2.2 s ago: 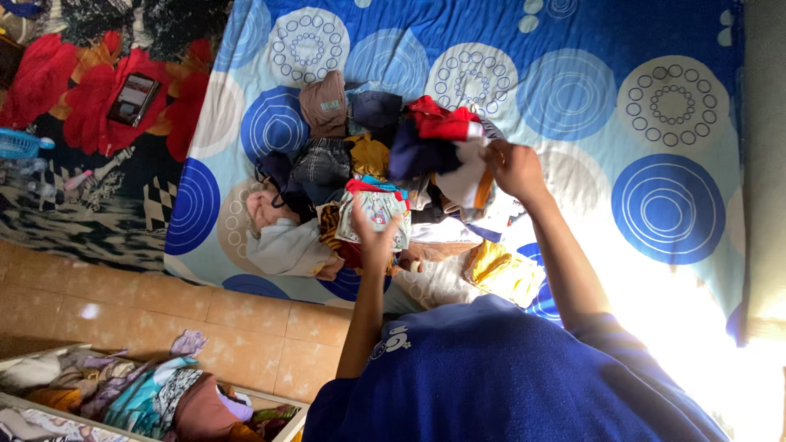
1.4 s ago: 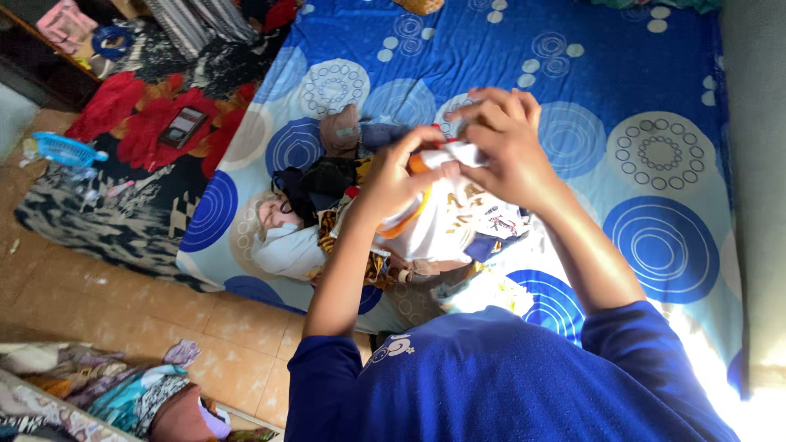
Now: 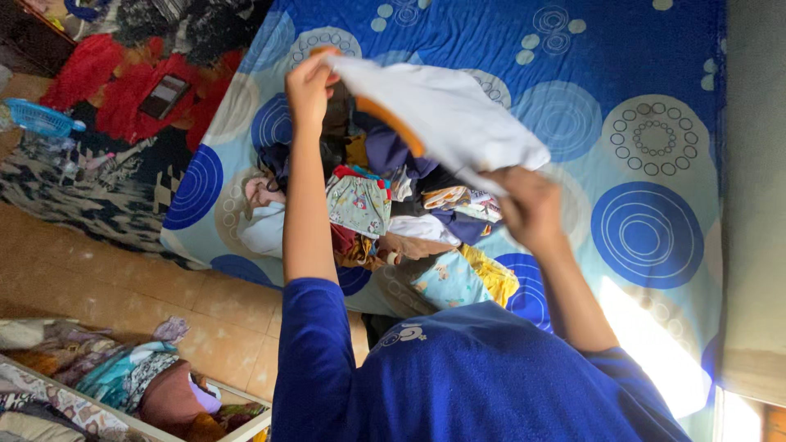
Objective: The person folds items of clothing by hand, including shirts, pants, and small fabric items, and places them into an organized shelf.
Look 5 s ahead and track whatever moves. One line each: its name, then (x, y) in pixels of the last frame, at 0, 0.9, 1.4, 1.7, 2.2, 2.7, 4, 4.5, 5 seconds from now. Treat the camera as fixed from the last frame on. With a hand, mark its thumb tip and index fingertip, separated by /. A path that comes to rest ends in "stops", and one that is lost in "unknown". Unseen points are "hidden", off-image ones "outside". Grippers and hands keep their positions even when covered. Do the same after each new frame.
white baby T-shirt with orange trim: (436, 117) (378, 190) (381, 198) (384, 198) (378, 186) (376, 178) (374, 184) (374, 184) (377, 191)
left hand: (328, 63)/(333, 51) (358, 247)/(358, 244) (347, 269)/(349, 276) (344, 276)/(339, 274) (325, 259)/(333, 249) (310, 225)/(319, 219) (311, 190)/(316, 211) (310, 161)/(311, 166) (323, 224)/(325, 223)
right hand: (499, 197)/(486, 179) (427, 200)/(423, 207) (447, 205)/(450, 208) (461, 209)/(470, 204) (456, 175)/(445, 172) (445, 169)/(440, 166) (388, 156)/(388, 144) (395, 142)/(397, 133) (420, 168)/(417, 163)

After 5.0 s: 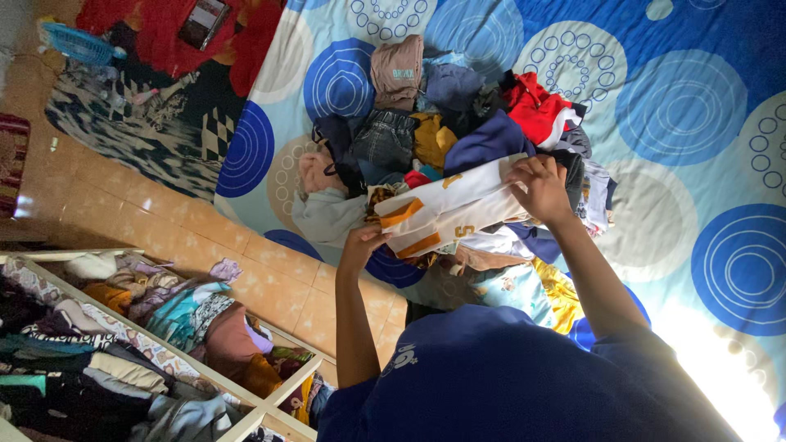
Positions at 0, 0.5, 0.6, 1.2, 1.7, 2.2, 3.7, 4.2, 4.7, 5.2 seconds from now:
white baby T-shirt with orange trim: (454, 206) (466, 207) (464, 206) (454, 212) (463, 208) (426, 220) (405, 233) (395, 238) (389, 257) (433, 299)
left hand: (388, 235)/(389, 231) (393, 235)/(392, 234) (390, 233)/(394, 229) (384, 218)/(364, 204) (448, 240)/(430, 209) (447, 201)/(447, 196) (407, 223)/(411, 215) (379, 215)/(383, 211) (374, 244)/(400, 233) (394, 275)/(415, 255)
right hand: (512, 189)/(510, 183) (422, 246)/(400, 210) (415, 240)/(404, 213) (473, 186)/(491, 161) (508, 177)/(527, 178) (456, 222)/(454, 200) (419, 261)/(415, 239) (413, 250)/(411, 217) (407, 255)/(408, 238) (455, 301)/(464, 263)

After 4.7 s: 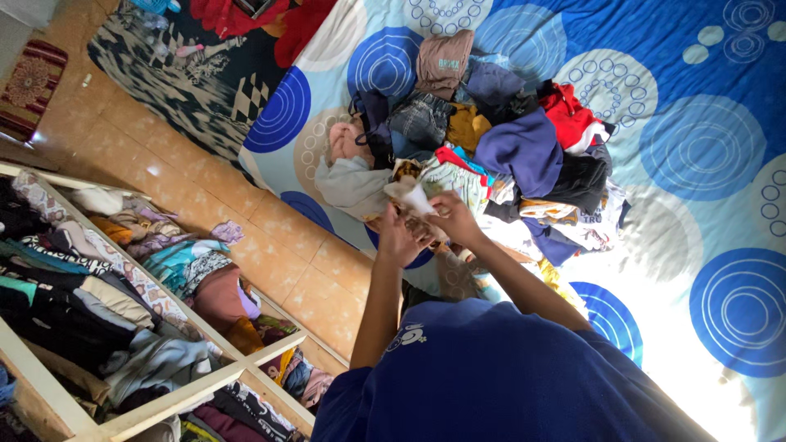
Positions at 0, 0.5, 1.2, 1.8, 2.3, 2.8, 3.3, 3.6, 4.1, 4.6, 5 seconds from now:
white baby T-shirt with orange trim: (415, 206) (443, 233) (531, 258) (557, 260) (597, 292) (606, 304) (613, 305) (624, 312) stops
black shorts: (578, 182) (578, 182) (578, 182) (578, 182) (578, 182) (588, 179) (569, 162) (614, 205) (597, 221) (580, 228) (600, 231)
left hand: (396, 202)/(423, 197) (412, 233)/(434, 219) (518, 241)/(517, 238) (531, 244)/(526, 242) (485, 251)/(482, 251) (591, 213)/(597, 169) (573, 151)/(576, 145) (615, 216)/(645, 199) (584, 223)/(581, 212) (530, 214)/(540, 206) (621, 269)/(612, 225)
right hand: (426, 219)/(430, 204) (471, 259)/(487, 222) (567, 272)/(578, 259) (592, 271)/(600, 258) (631, 297)/(640, 291) (630, 313)/(669, 322) (643, 324)/(668, 328) (636, 229)/(625, 208) (659, 256)/(639, 235) (669, 276)/(655, 259) (609, 270)/(600, 247)

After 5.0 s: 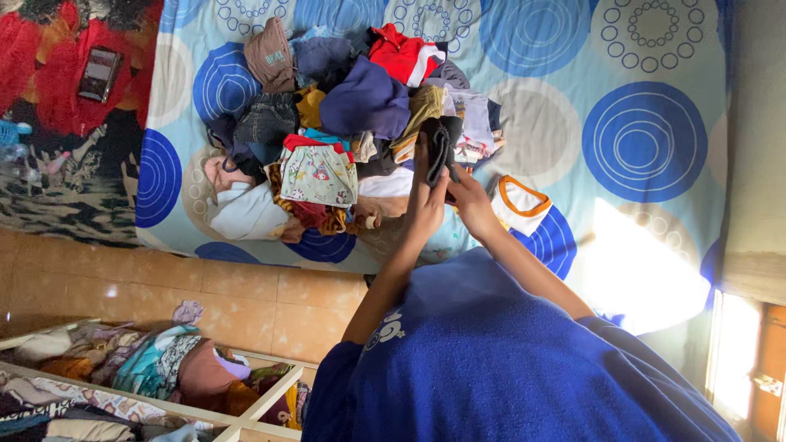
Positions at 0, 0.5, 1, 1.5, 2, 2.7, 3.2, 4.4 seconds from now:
black shorts: (438, 147) (454, 173) (494, 189) (560, 324) outside outside outside outside
left hand: (447, 172)/(426, 138) (419, 164)/(413, 146) (452, 174)/(458, 166) (549, 253)/(565, 280) outside outside outside outside
right hand: (452, 178)/(441, 161) (490, 162)/(477, 156) (530, 178)/(541, 162) (607, 344)/(624, 336) outside outside outside outside

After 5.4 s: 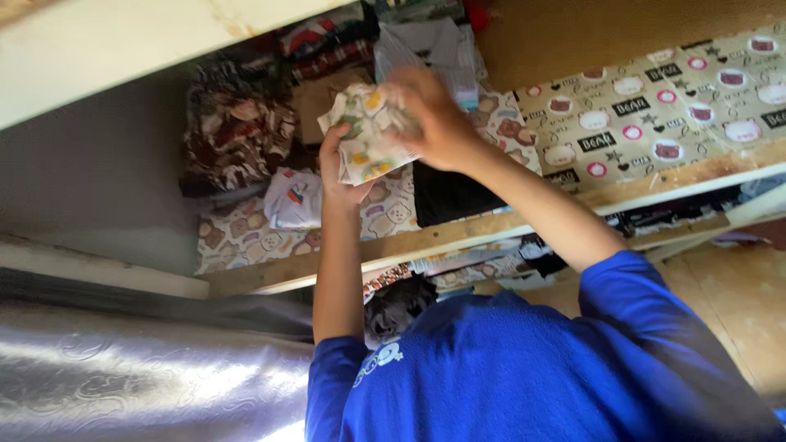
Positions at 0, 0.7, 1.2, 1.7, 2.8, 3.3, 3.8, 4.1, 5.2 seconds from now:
white animal-print baby pants: (371, 133) (457, 175) (456, 180) (448, 185) (457, 183) (456, 183) (452, 177) (477, 118) (689, 311)
left hand: (347, 130)/(370, 116) (437, 170)/(413, 133) (434, 176)/(408, 137) (432, 188)/(402, 167) (460, 201)/(433, 147) (457, 193)/(429, 145) (437, 186)/(406, 155) (419, 204)/(433, 180) (598, 205)/(713, 210)
right hand: (384, 142)/(386, 95) (483, 161)/(485, 142) (483, 161)/(487, 130) (429, 211)/(427, 175) (460, 145)/(459, 118) (461, 167)/(461, 141) (461, 160)/(453, 138) (496, 131)/(505, 96) (659, 437)/(655, 404)

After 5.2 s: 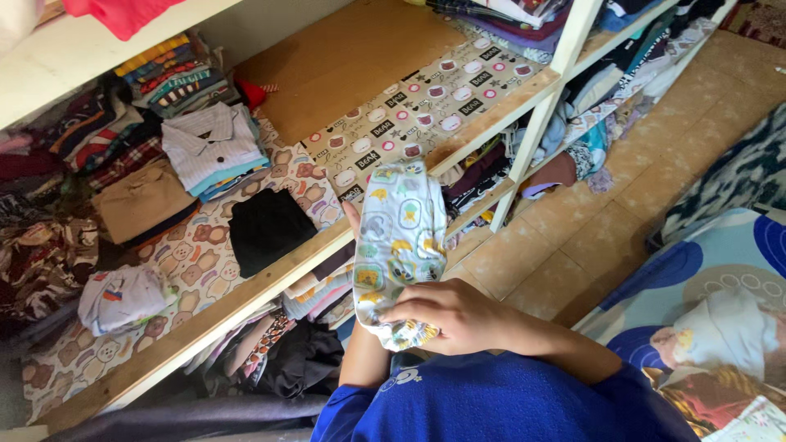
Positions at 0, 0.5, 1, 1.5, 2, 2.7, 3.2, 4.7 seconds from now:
white animal-print baby pants: (400, 249) (442, 232) (446, 231) (432, 204) (428, 213) (430, 213) (336, 177) (335, 200)
left hand: (341, 203)/(408, 180) (378, 207)/(439, 192) (382, 217)/(436, 207) (386, 204)/(439, 201) (387, 206)/(421, 196) (368, 245)/(396, 232) (285, 246)/(280, 202) (298, 240)/(300, 199)
right hand: (409, 340)/(384, 318) (471, 215)/(462, 178) (472, 192)/(461, 171) (436, 236)/(427, 189) (445, 261)/(435, 225) (436, 151)/(434, 130) (374, 104)/(374, 94) (335, 146)/(338, 133)

